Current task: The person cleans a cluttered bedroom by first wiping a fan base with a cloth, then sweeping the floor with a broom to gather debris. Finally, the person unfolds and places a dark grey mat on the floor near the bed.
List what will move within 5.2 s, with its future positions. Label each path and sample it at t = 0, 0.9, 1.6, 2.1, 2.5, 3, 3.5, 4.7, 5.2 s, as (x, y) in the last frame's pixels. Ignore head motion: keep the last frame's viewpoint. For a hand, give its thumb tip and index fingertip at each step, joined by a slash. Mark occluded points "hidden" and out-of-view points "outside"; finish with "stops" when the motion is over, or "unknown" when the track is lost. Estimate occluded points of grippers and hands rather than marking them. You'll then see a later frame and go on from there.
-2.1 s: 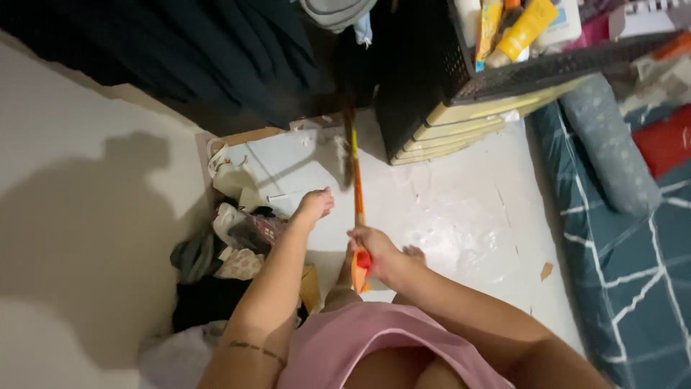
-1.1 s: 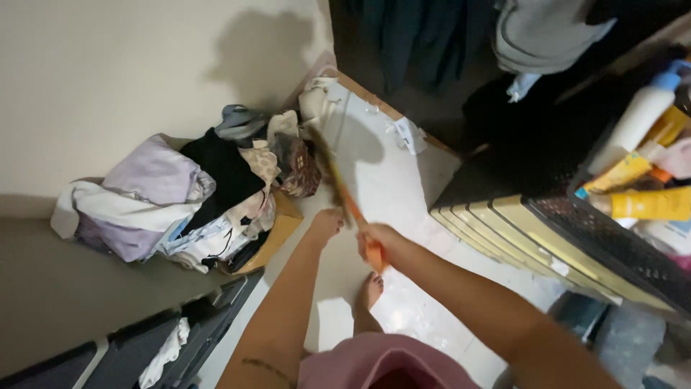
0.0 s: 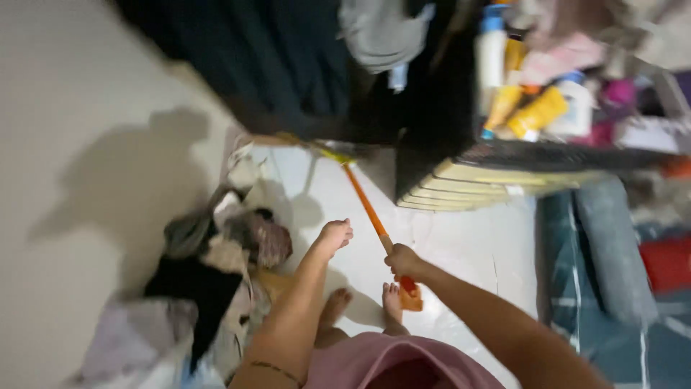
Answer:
straw broom with orange handle: (358, 191) (413, 273) outside (523, 386) (553, 306) (494, 312) (411, 285) (386, 290) outside
left hand: (349, 218)/(352, 227) (420, 266)/(416, 268) outside/(466, 388) (487, 340)/(476, 339) (451, 297)/(446, 300) (442, 287)/(436, 296) (396, 264)/(389, 273) (420, 294)/(406, 294) outside
right hand: (388, 263)/(385, 262) (437, 383)/(439, 356) outside outside (517, 300)/(517, 299) (476, 352)/(481, 355) (386, 299)/(388, 303) (386, 323)/(386, 328) outside

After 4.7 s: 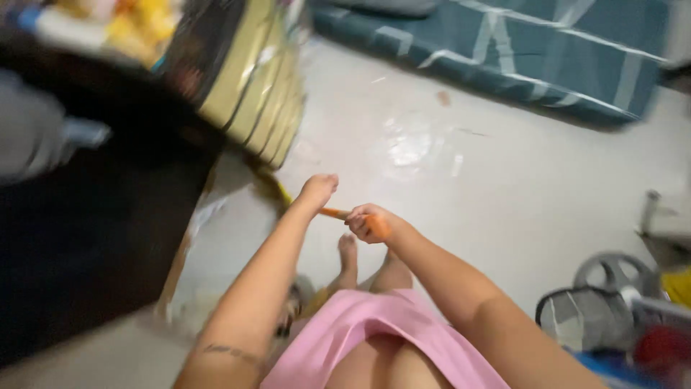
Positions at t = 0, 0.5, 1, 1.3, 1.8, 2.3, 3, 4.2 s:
straw broom with orange handle: (322, 211) (524, 192) outside (669, 192) outside (620, 223) (608, 257) (403, 168)
left hand: (335, 179)/(334, 191) (485, 187)/(476, 189) (598, 225)/(582, 235) (605, 228)/(599, 229) outside/(677, 153) (628, 171)/(603, 174) (554, 231)/(545, 232) (431, 219)/(427, 215)
right hand: (351, 218)/(356, 220) (522, 225)/(520, 231) (626, 261)/(622, 260) (670, 249)/(661, 246) outside (570, 230)/(573, 228) (555, 239)/(546, 234) (372, 163)/(375, 159)

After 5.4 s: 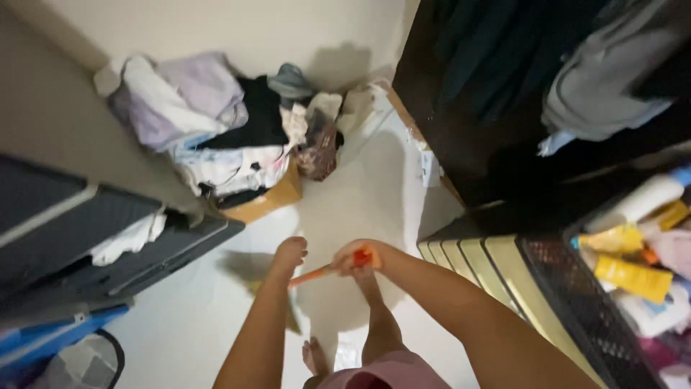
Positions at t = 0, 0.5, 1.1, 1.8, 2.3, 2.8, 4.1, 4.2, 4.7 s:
straw broom with orange handle: (306, 277) (446, 173) (384, 186) (440, 158) (449, 162) stops
left hand: (304, 240)/(306, 238) (355, 185)/(357, 185) (410, 185)/(406, 167) (422, 181)/(415, 155) (406, 158)/(397, 140) (286, 170)/(280, 158) outside outside outside
right hand: (334, 254)/(338, 257) (462, 179)/(466, 182) (460, 138)/(452, 146) (495, 115)/(493, 117) (452, 105)/(443, 110) (290, 120)/(279, 125) outside outside outside

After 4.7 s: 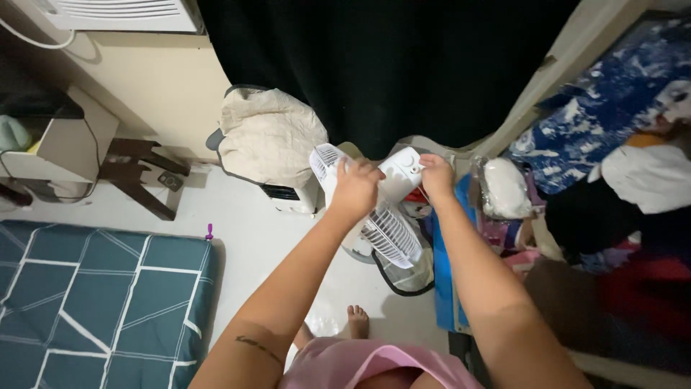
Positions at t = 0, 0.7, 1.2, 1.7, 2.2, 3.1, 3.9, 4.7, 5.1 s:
dark grey mat with beige underside: (268, 135) (268, 135) (268, 135) (266, 142) (272, 148) (177, 238) outside outside outside
left hand: (370, 185)/(380, 178) (370, 184)/(374, 175) (265, 133)/(263, 127) (201, 131)/(199, 124) (185, 140)/(178, 132) (76, 296)/(72, 291) outside outside outside
right hand: (423, 171)/(421, 156) (401, 164)/(408, 153) (278, 124)/(273, 111) (249, 111)/(243, 82) (227, 128)/(224, 120) (124, 249)/(111, 248) outside outside outside

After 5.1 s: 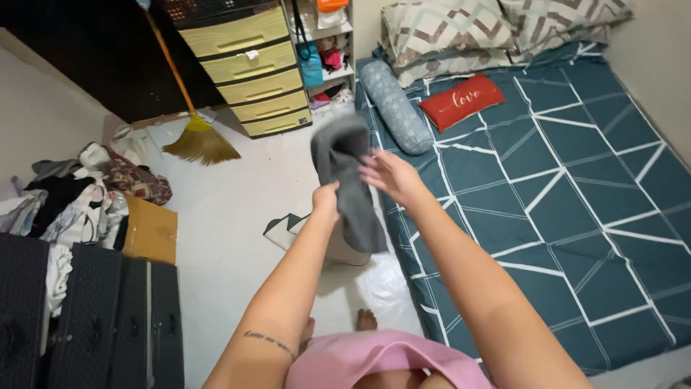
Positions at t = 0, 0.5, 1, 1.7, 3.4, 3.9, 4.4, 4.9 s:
dark grey mat with beige underside: (348, 200) (327, 209) (310, 192) (271, 191) (285, 24) (321, 157) (320, 216) (325, 258)
left hand: (338, 181)/(339, 180) (287, 111)/(296, 111) (258, 127)/(270, 124) (138, 127)/(150, 125) outside (166, 203)/(173, 197) (237, 302)/(217, 311) (255, 351)/(252, 344)
right hand: (384, 160)/(369, 165) (319, 235)/(295, 257) (304, 211)/(282, 216) (357, 196)/(364, 184) unknown

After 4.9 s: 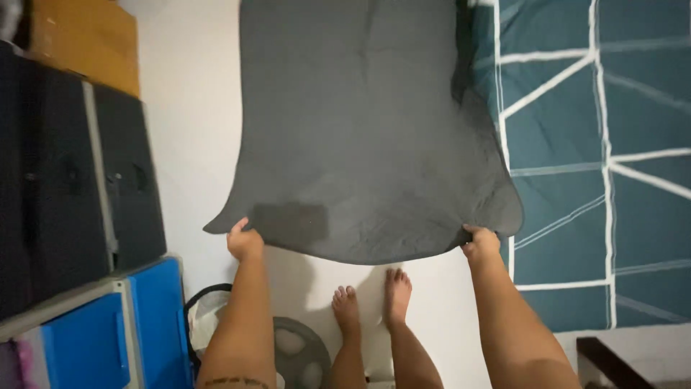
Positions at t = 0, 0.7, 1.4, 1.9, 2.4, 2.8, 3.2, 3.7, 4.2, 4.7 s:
dark grey mat with beige underside: (362, 119) (354, 186) (357, 209) (358, 214) (361, 109) (361, 109) (361, 109) (361, 109) (361, 109) outside
left hand: (251, 232)/(246, 222) (260, 297)/(252, 289) (315, 278)/(314, 263) (333, 299)/(328, 279) (349, 275)/(334, 256) (359, 210)/(332, 172) (317, 60)/(297, 41) outside outside outside
right hand: (468, 224)/(477, 222) (456, 287)/(459, 289) (454, 277)/(462, 285) (470, 301)/(476, 301) (450, 269)/(464, 261) (454, 206)/(470, 181) (451, 42)/outside outside outside outside

